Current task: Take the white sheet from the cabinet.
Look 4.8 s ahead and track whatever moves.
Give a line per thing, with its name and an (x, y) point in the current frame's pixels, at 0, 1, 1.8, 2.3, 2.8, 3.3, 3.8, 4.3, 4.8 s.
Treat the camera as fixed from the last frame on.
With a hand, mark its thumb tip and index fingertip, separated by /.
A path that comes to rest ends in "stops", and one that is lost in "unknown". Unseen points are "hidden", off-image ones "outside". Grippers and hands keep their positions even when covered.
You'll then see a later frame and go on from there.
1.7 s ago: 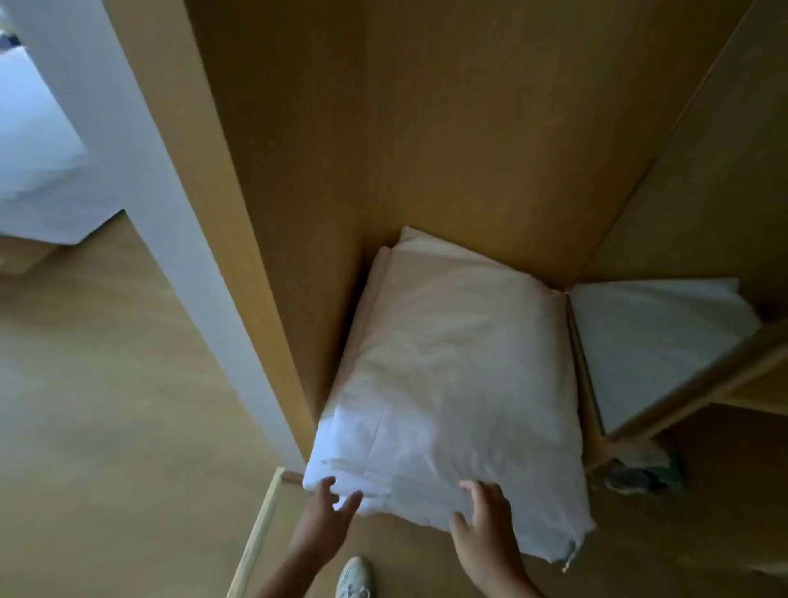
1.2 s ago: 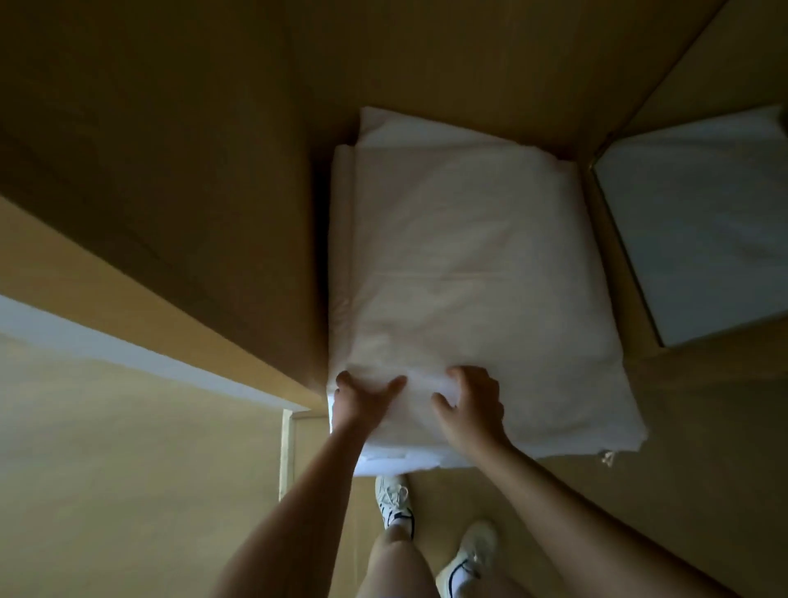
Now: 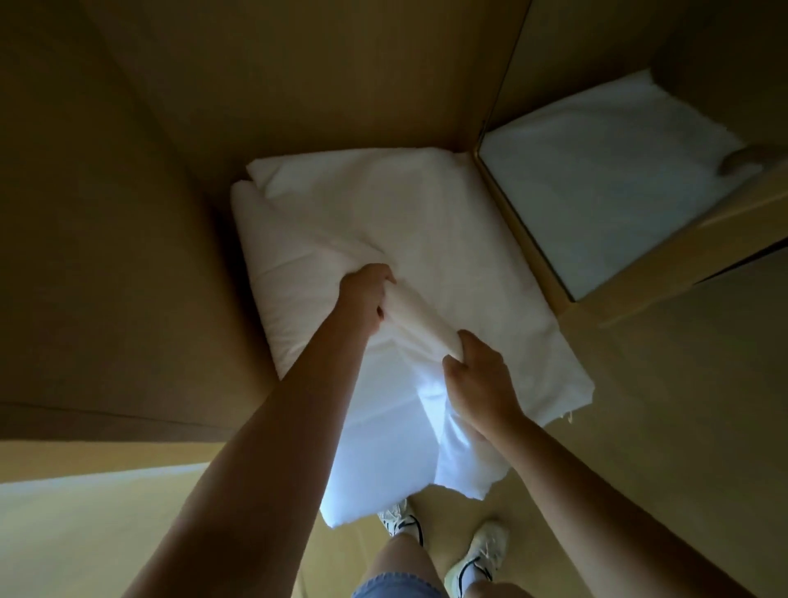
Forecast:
white bed sheet: (425, 302) outside outside outside outside hidden hidden hidden hidden
left hand: (395, 283)/(391, 277) outside unknown
right hand: (453, 356)/(450, 355) outside outside unknown

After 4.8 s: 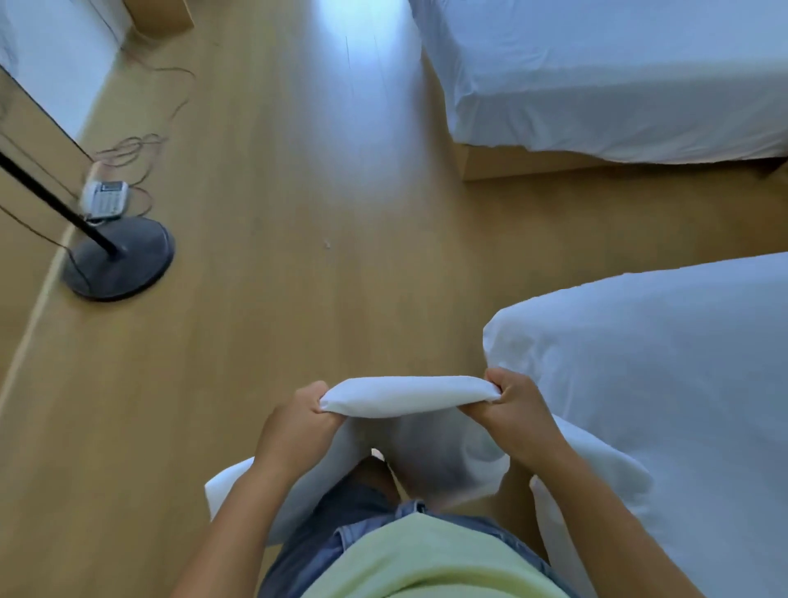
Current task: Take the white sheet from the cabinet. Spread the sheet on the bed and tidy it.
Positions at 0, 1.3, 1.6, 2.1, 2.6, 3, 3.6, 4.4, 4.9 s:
white bed sheet: (419, 432) (681, 39) (744, 28) outside outside outside outside (726, 23) (755, 5)
left hand: (342, 396)/(315, 414) outside outside outside outside (731, 9)/(712, 17) outside/(762, 0) (763, 56)/(768, 47) outside
right hand: (456, 396)/(486, 402) outside outside outside outside (753, 7)/(748, 12) outside/(761, 10) outside outside

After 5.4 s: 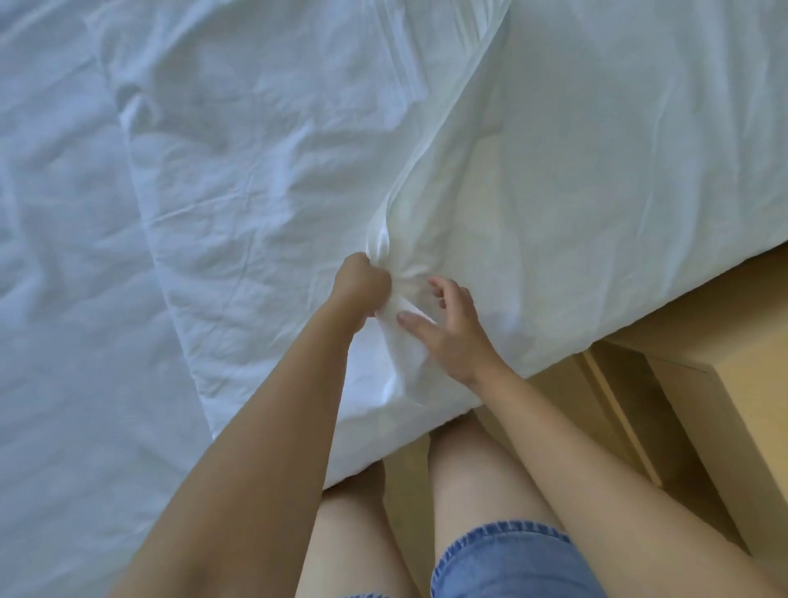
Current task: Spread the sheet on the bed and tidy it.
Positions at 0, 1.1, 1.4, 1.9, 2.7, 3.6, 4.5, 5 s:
white bed sheet: (308, 197) (17, 411) (74, 371) (4, 360) (94, 337) (224, 260) (178, 310) (129, 378)
left hand: (379, 282)/(387, 274) outside outside outside (172, 427)/(152, 384) (371, 247)/(321, 227) (221, 383)/(206, 347) (59, 464)/(105, 455)
right hand: (394, 311)/(421, 279) outside outside/(43, 320) outside (230, 363)/(236, 321) (397, 348)/(396, 348) (240, 299)/(271, 281) (158, 552)/(141, 573)

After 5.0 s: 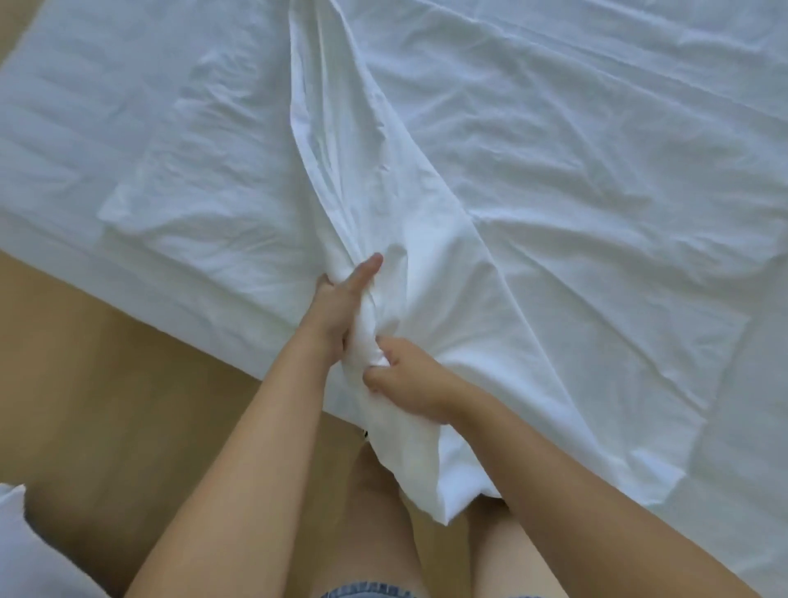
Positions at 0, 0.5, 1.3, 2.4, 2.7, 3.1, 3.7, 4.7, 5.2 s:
white bed sheet: (431, 247) (333, 237) (404, 209) (501, 246) (566, 252) outside outside outside outside
left hand: (385, 257)/(366, 270) (265, 320)/(270, 302) (406, 235)/(375, 199) (520, 143)/(478, 165) (576, 140)/(553, 132) outside outside outside (648, 224)/(608, 174)
right hand: (370, 376)/(366, 380) (266, 291)/(268, 286) (422, 201)/(424, 188) (537, 200)/(554, 210) (640, 192)/(663, 209) outside outside outside outside

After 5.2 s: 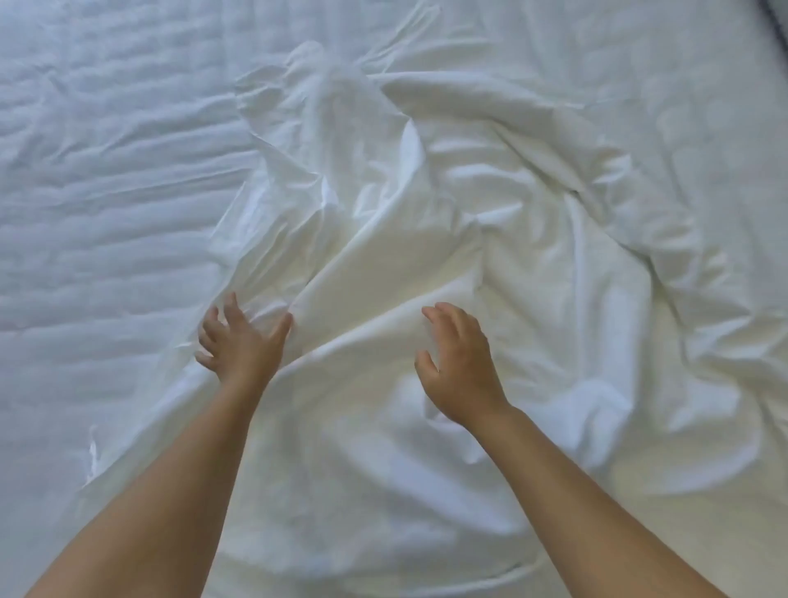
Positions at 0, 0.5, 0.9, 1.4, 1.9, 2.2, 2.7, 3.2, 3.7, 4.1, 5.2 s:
white bed sheet: (419, 327) (296, 341) (155, 396) (133, 393) (171, 384) (65, 444) (18, 515) (85, 505) (101, 459) (128, 423) (182, 391)
left hand: (288, 313)/(226, 293) (196, 334)/(185, 357) outside/(23, 533) (29, 469)/(59, 436) (99, 523)/(122, 496) outside outside outside (32, 581)/(51, 564) (17, 535)/(35, 506) (149, 353)/(164, 329)
right hand: (425, 354)/(426, 319) (192, 296)/(257, 259) (17, 468)/(100, 421) (75, 394)/(76, 390) (50, 404)/(113, 357) (23, 427)/(82, 395) outside/(1, 507) (9, 556)/outside (47, 451)/(113, 433) (76, 459)/(95, 448) (67, 487)/(102, 466)

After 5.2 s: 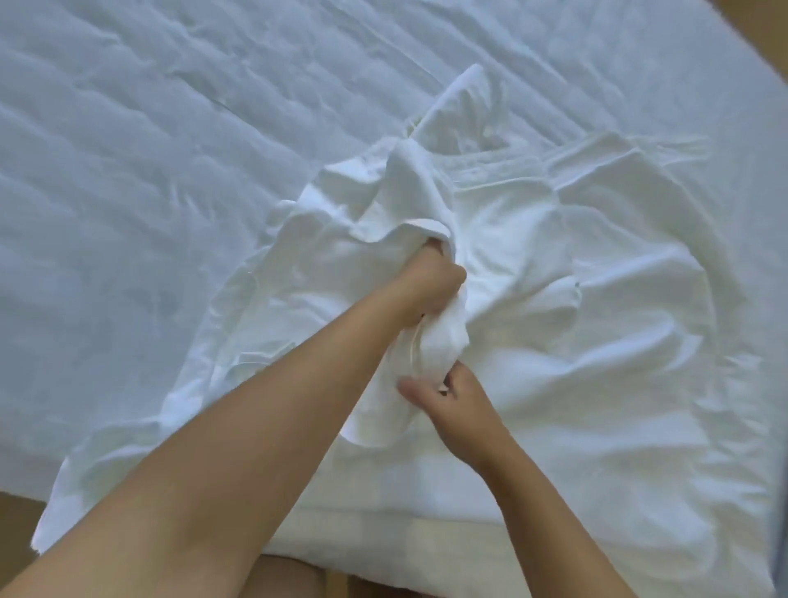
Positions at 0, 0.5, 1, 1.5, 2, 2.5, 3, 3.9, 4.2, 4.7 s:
white bed sheet: (474, 333) (518, 372) (544, 379) (629, 425) (688, 481) (617, 442) (516, 381) (392, 365) (386, 375) (375, 411)
left hand: (453, 276)/(453, 255) (592, 333)/(538, 331) (624, 501)/(625, 503) (778, 470)/(659, 407) (777, 588)/(758, 556) (625, 419)/(632, 378) (519, 333)/(543, 293) (155, 361)/(175, 351) (217, 306)/(216, 294) (148, 295)/(140, 291)
right hand: (400, 377)/(397, 364) (555, 419)/(550, 408) (656, 421)/(670, 415) (769, 588)/(779, 564) outside (694, 507)/(742, 510) (515, 348)/(540, 324) (283, 393)/(301, 337) (287, 355)/(302, 339) (318, 303)/(298, 293)

